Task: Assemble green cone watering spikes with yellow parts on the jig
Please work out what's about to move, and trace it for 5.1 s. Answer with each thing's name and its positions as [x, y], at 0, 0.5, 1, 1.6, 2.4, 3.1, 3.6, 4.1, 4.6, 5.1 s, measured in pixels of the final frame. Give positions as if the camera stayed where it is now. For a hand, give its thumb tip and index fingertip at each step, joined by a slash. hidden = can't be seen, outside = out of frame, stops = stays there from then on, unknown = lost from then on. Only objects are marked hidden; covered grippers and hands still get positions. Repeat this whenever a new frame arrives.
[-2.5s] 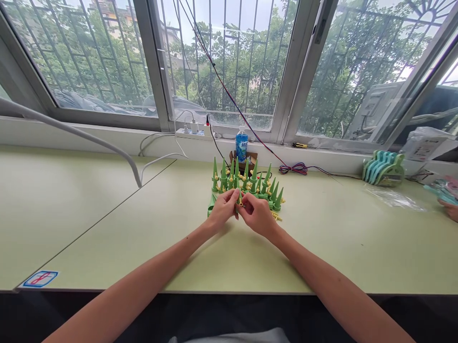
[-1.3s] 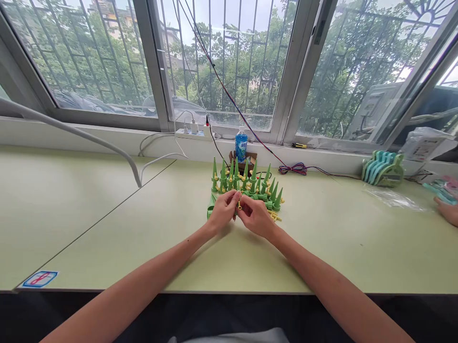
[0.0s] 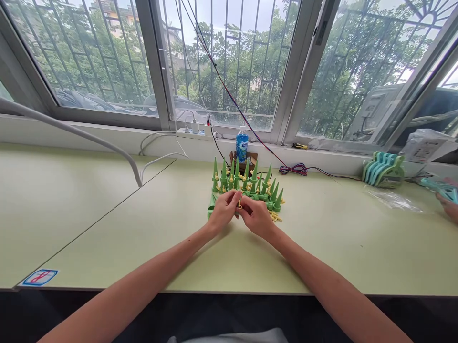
green cone watering spike with yellow valve: [238, 204] [238, 203] [237, 203] [237, 204] [238, 223] stops
left hand: [243, 192]/[240, 203] [243, 192]/[240, 204] [242, 190]/[239, 202] [242, 191]/[239, 198] [240, 201]/[241, 199] [234, 204]/[234, 211] [236, 206]/[233, 211] [235, 206]/[232, 212] [235, 205]/[232, 213] [236, 203]/[234, 209]
right hand: [240, 208]/[247, 213] [240, 209]/[246, 214] [240, 208]/[246, 213] [242, 205]/[246, 204] [248, 196]/[252, 206] [246, 197]/[251, 208] stops

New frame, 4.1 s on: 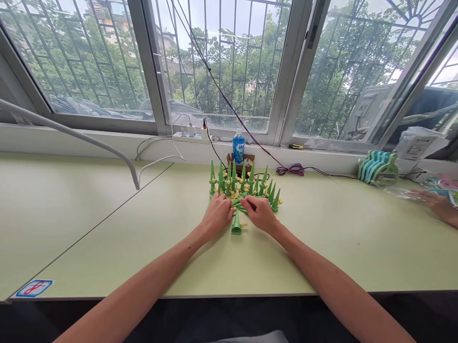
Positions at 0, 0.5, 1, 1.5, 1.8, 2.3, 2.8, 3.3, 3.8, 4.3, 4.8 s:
left hand: [233, 209]/[230, 215] [233, 207]/[230, 215] [234, 205]/[233, 211] [235, 203]/[235, 206] [233, 203]/[231, 207] [238, 204]/[237, 207] [241, 205]/[242, 207] [243, 204]/[237, 207] [240, 205]/[239, 203] [247, 214]/[241, 219] [251, 219]/[241, 223]
right hand: [242, 200]/[249, 212] [242, 201]/[249, 212] [242, 201]/[248, 212] [242, 201]/[244, 209] [242, 201]/[244, 209] [242, 201]/[243, 209] [243, 201]/[242, 210] [245, 198]/[244, 203] stops

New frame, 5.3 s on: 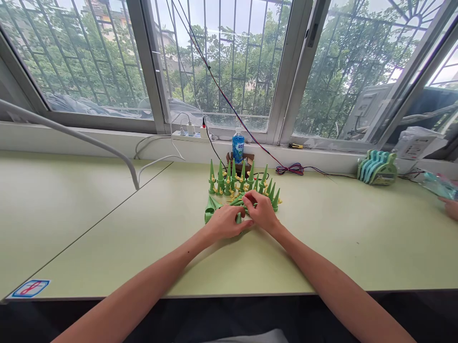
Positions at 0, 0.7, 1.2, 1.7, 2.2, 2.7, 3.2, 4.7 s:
green cone watering spike with yellow valve: [238, 218] [237, 213] [235, 208] [234, 206] stops
left hand: [252, 221]/[243, 222] [246, 219]/[244, 208] [244, 212]/[243, 205] [241, 210]/[241, 199] [241, 207]/[240, 200] [240, 207]/[238, 199] [243, 205]/[239, 198] [240, 203]/[239, 198]

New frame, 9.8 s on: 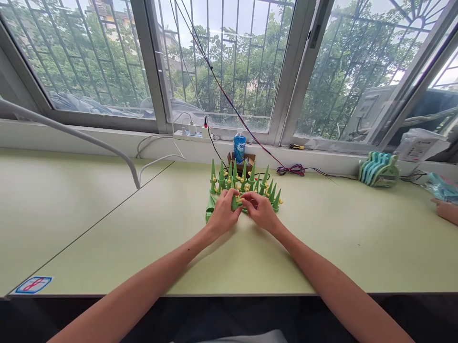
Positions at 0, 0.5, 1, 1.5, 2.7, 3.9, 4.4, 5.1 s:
right hand: [243, 201]/[241, 201] [244, 199]/[241, 200] [243, 198]/[242, 203] [243, 197]/[247, 208] [242, 197]/[249, 209] [241, 202]/[242, 204] [241, 200]/[245, 208] [241, 200]/[245, 209]

